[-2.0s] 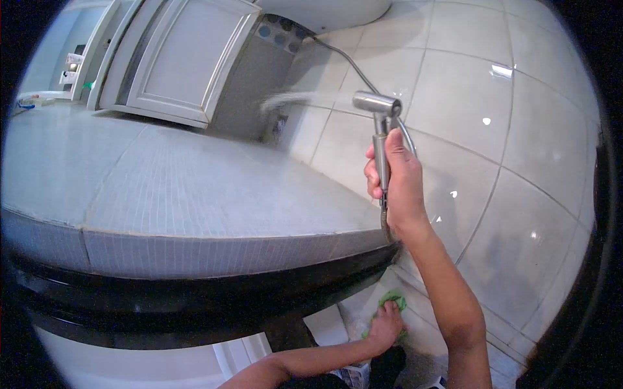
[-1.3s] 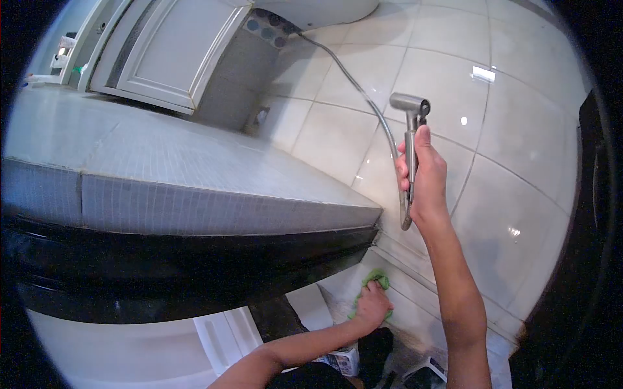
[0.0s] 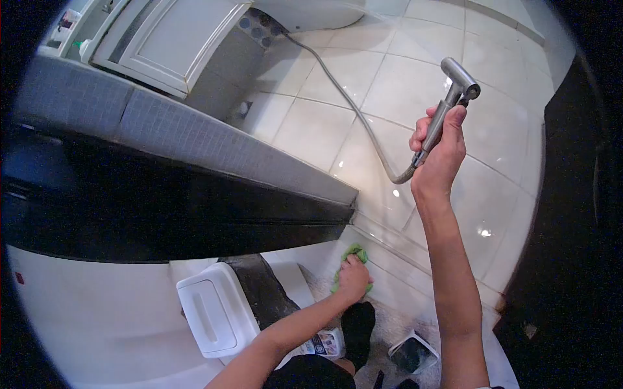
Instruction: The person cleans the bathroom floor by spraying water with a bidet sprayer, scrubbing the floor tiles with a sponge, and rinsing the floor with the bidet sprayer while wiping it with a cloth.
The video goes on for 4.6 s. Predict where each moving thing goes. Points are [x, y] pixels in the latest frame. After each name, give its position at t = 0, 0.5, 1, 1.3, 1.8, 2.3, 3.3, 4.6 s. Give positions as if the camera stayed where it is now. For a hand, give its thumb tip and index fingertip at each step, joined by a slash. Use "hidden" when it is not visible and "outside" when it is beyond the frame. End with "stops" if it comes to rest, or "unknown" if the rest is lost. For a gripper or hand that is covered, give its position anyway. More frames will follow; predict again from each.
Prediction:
metal bidet sprayer with hose: [443, 110] [428, 131] [479, 205] [498, 234] [486, 241] [507, 250] [512, 248] [573, 211]
bright green cloth: [352, 261] [352, 265] [351, 271] [350, 297] stops
left hand: [371, 278]/[354, 262] [375, 281]/[356, 266] [374, 279]/[356, 263] [356, 195]/[380, 199] [341, 190]/[350, 178] [347, 194]/[352, 183] [354, 200]/[361, 194] [401, 173]/[403, 170]
right hand: [463, 107]/[430, 113] [449, 129]/[412, 143] [506, 202]/[464, 209] [526, 232]/[486, 231] [520, 235]/[479, 235] [539, 245]/[505, 236] [542, 245]/[509, 234] [595, 231]/[570, 198]

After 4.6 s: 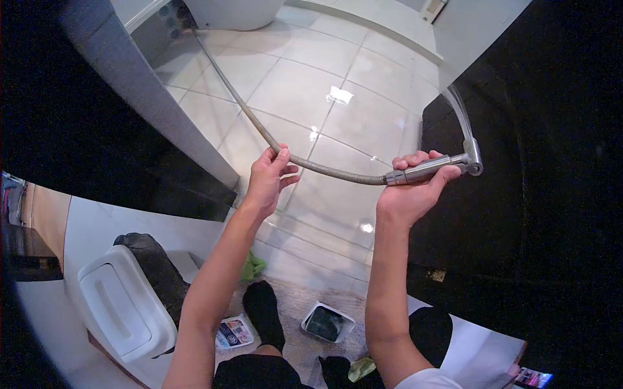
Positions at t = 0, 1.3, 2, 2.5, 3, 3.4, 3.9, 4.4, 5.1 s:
metal bidet sprayer with hose: [438, 166] [437, 159] [445, 159] [445, 162] [449, 150] [450, 155] [445, 148] [431, 129] [443, 141]
right hand: [462, 174]/[433, 157] [461, 167]/[431, 151] [470, 167]/[439, 151] [466, 164]/[440, 152] [472, 155]/[443, 144] [476, 161]/[445, 149] [472, 153]/[439, 143] [460, 128]/[422, 122] [466, 139]/[434, 135]

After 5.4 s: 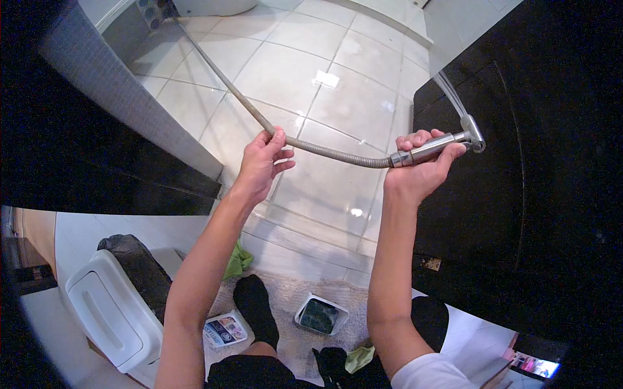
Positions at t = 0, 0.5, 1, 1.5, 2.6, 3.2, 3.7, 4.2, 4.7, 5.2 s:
metal bidet sprayer with hose: [440, 144] [434, 152] [405, 186] [395, 187] [349, 201] [298, 212] [369, 212] [335, 212] [365, 209] [362, 208]
bright green cloth: [237, 260] [237, 260] [237, 260] [238, 250] [236, 248] [238, 246] [239, 241] [242, 240] stops
left hand: [281, 130]/[283, 135] [276, 133]/[279, 136] [246, 202]/[244, 190] [236, 240]/[224, 213] [237, 238]/[225, 212] [233, 242]/[217, 215] [227, 240]/[222, 216] [230, 241]/[223, 213] stops
right hand: [467, 151]/[436, 136] [459, 159]/[428, 145] [426, 189]/[403, 179] [414, 188]/[394, 179] [371, 200]/[345, 195] [318, 206]/[296, 206] [389, 216]/[369, 205] [355, 212]/[334, 207] [383, 211]/[372, 207] [379, 210]/[370, 205]

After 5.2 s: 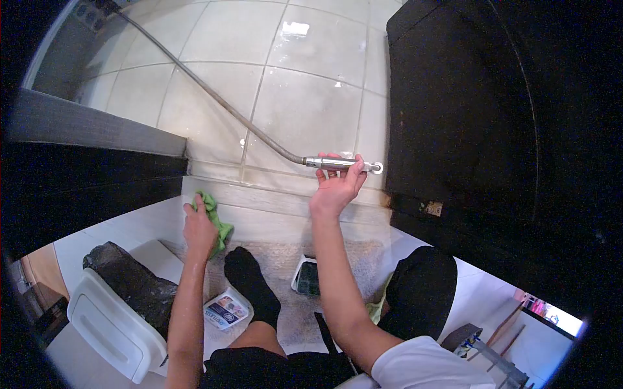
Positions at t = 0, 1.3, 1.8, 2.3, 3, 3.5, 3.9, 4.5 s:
metal bidet sprayer with hose: [343, 164] [348, 158] [329, 165] [253, 93] [333, 152] [278, 166] [266, 147] [251, 159]
right hand: [364, 164]/[352, 160] [362, 156]/[359, 155] [346, 163]/[336, 160] [268, 103]/[262, 89] [344, 158]/[338, 159] [286, 169]/[277, 172] [272, 152]/[267, 150] [255, 162]/[252, 156]

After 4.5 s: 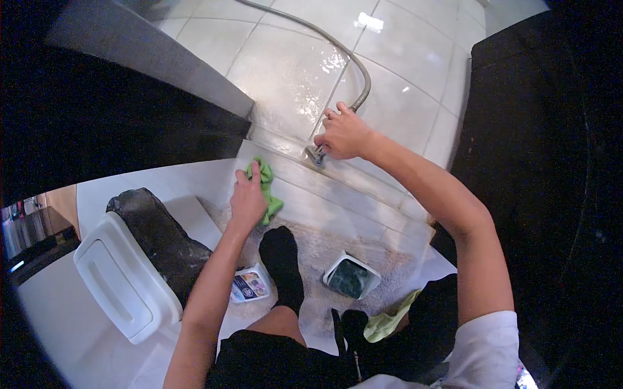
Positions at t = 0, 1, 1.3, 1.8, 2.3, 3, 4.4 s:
metal bidet sprayer with hose: [324, 146] [316, 85] [296, 64] [300, 42] [254, 46] outside outside
bright green cloth: [266, 192] [270, 166] stops
left hand: [258, 193]/[254, 163] [273, 170]/[266, 145] [274, 173]/[268, 147] stops
right hand: [328, 150]/[326, 144] [314, 87]/[315, 83] [297, 67]/[299, 63] [300, 47]/[305, 44] [259, 49]/[259, 43] outside outside

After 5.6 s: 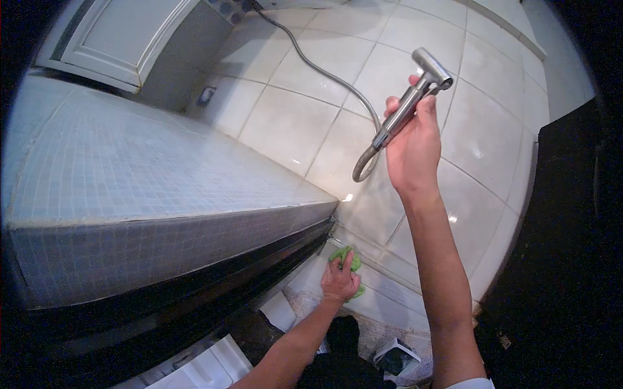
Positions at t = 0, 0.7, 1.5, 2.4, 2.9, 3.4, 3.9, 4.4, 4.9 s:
metal bidet sprayer with hose: [410, 101] [447, 123] [528, 179] [527, 199] [541, 226] [531, 220] [532, 231] [498, 240] [482, 248]
right hand: [431, 95]/[409, 80] [466, 118]/[450, 101] [543, 185]/[541, 167] [543, 205]/[539, 184] [552, 233]/[551, 216] [539, 221]/[538, 206] [540, 234]/[541, 222] [509, 238]/[508, 231] [489, 246]/[488, 241]

